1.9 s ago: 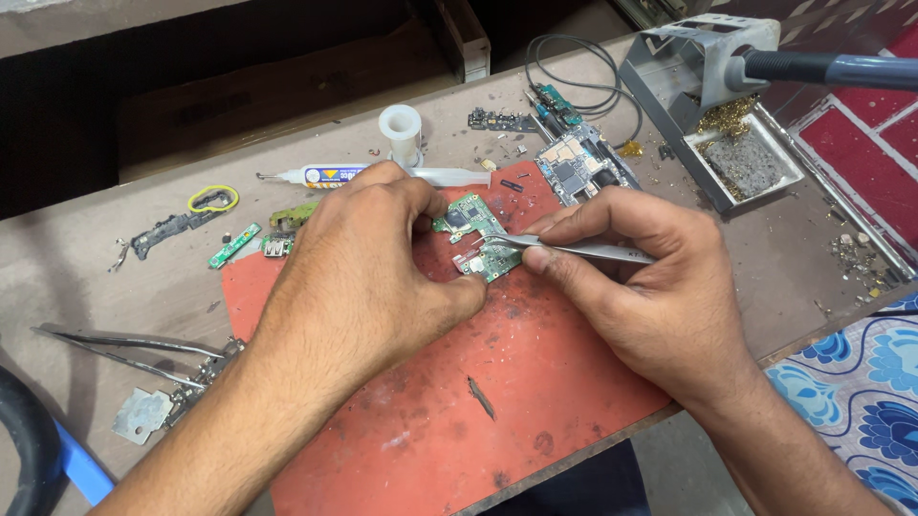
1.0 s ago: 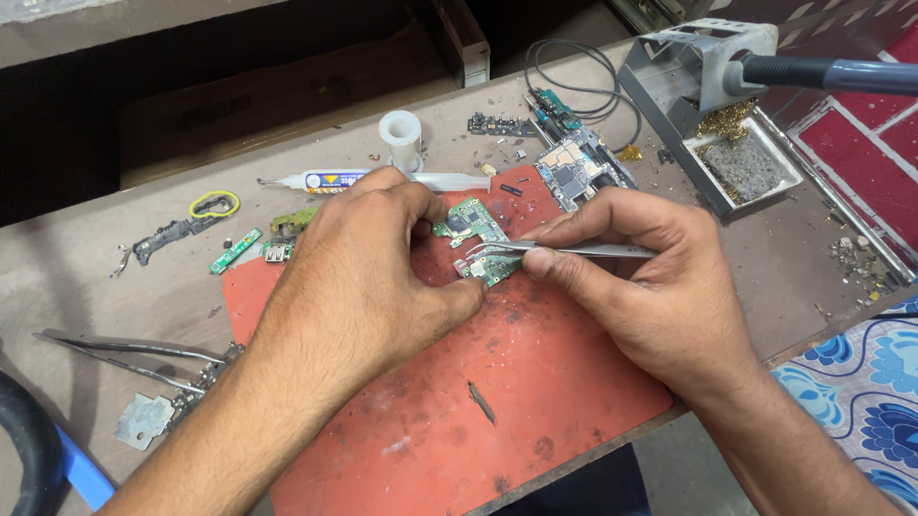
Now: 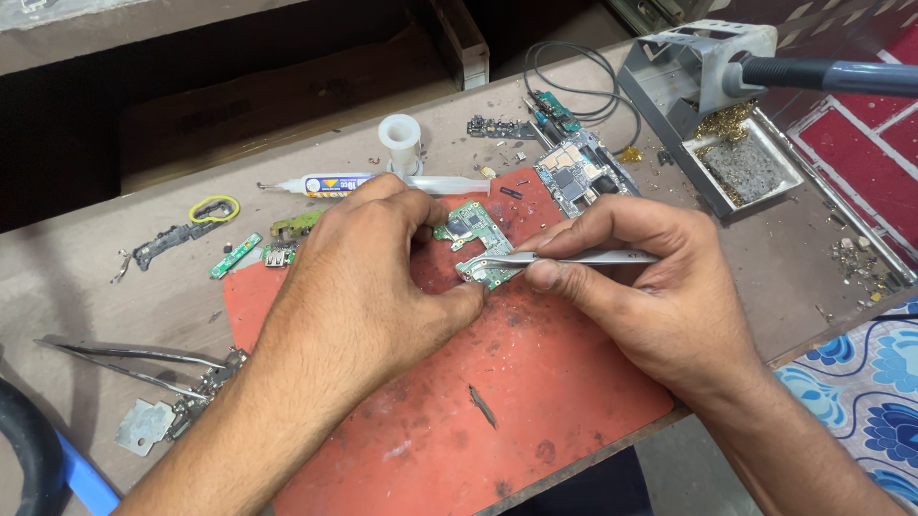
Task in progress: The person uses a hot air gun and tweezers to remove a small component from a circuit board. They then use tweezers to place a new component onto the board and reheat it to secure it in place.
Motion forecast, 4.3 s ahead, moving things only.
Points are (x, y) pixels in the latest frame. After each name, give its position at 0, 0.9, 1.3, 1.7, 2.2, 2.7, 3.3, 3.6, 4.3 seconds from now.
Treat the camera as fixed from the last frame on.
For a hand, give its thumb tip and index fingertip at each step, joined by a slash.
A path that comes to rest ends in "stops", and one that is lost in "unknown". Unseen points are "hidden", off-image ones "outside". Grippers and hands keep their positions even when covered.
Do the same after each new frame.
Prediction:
curved metal tweezers: (567, 258) (591, 234) (604, 228) (645, 211) (671, 201) (670, 201) (652, 204) (645, 205) (639, 209)
green U-shaped circuit board: (480, 244) (480, 244) (480, 244) (480, 244) (480, 244) (480, 244) (480, 244) (482, 242) (472, 216)
left hand: (467, 293)/(434, 222) (469, 294)/(430, 215) (501, 247)/(499, 211) (467, 189)/(470, 187) (502, 175)/(521, 178) (526, 154)/(545, 140) (479, 296)/(448, 209) (484, 294)/(454, 211) (434, 210)/(469, 208)
right hand: (538, 273)/(540, 261) (570, 237)/(576, 224) (592, 230)/(593, 213) (626, 206)/(633, 198) (650, 192)/(655, 182) (650, 193)/(657, 183) (628, 200)/(636, 186) (623, 200)/(632, 188) (619, 205)/(625, 195)

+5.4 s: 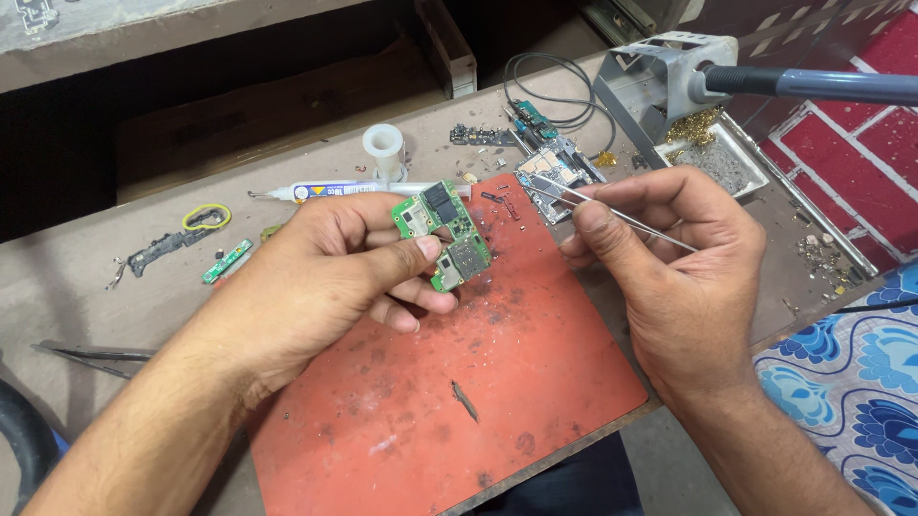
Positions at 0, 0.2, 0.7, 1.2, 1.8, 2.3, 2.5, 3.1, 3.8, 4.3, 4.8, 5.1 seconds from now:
curved metal tweezers: (612, 211) (614, 211) (613, 213) (614, 214) (615, 211) (616, 209) (616, 207) (611, 209) (611, 208) (613, 209) (607, 217) (597, 226)
green U-shaped circuit board: (443, 235) (443, 230) (439, 233) (462, 231) (459, 230) (480, 243) (476, 247) (453, 255) (455, 248) stops
left hand: (432, 242)/(455, 237) (434, 238)/(458, 210) (437, 243)/(452, 186) (439, 225)/(445, 218) (464, 223)/(483, 184) (486, 231)/(504, 204) (471, 217)/(492, 192) (420, 288)/(422, 232) (425, 278)/(414, 231) (424, 282)/(414, 233) (436, 212)/(441, 186) (509, 196)/(504, 177)
right hand: (591, 208)/(598, 197) (590, 210)/(598, 198) (587, 211)/(595, 200) (589, 211)/(597, 200) (592, 209)/(599, 198) (595, 205)/(601, 194) (594, 207)/(601, 196) (591, 207)/(598, 196) (589, 207)/(597, 196) (592, 207)/(599, 196) (584, 218)/(591, 203) (567, 230)/(575, 207)

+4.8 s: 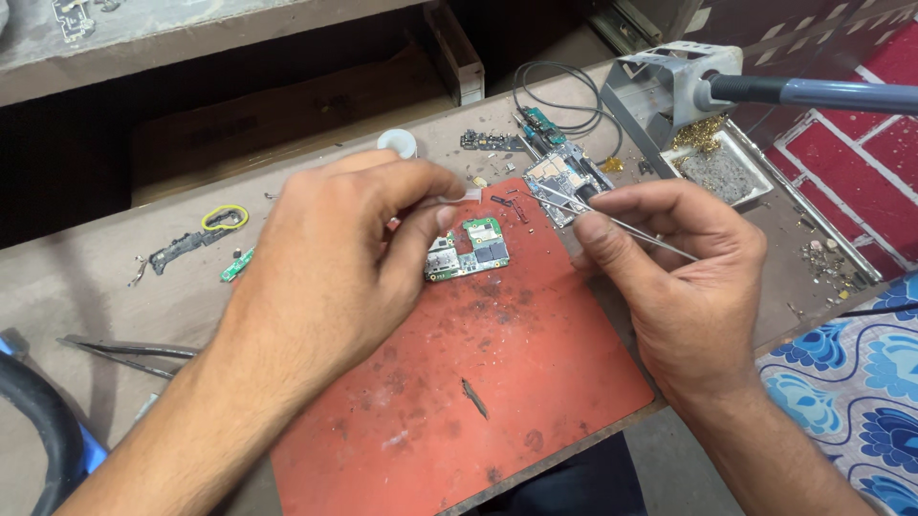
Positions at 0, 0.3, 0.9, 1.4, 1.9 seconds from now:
curved metal tweezers: (612, 221) (603, 230) (666, 205) stops
left hand: (447, 214)/(452, 189) (518, 199)/(513, 181) (422, 129)/(406, 147) (369, 193)/(392, 153) (378, 200)/(369, 111)
right hand: (590, 222)/(598, 207) (573, 234)/(582, 211) (641, 198)/(649, 189) (654, 186)/(651, 177) (650, 191)/(645, 182)

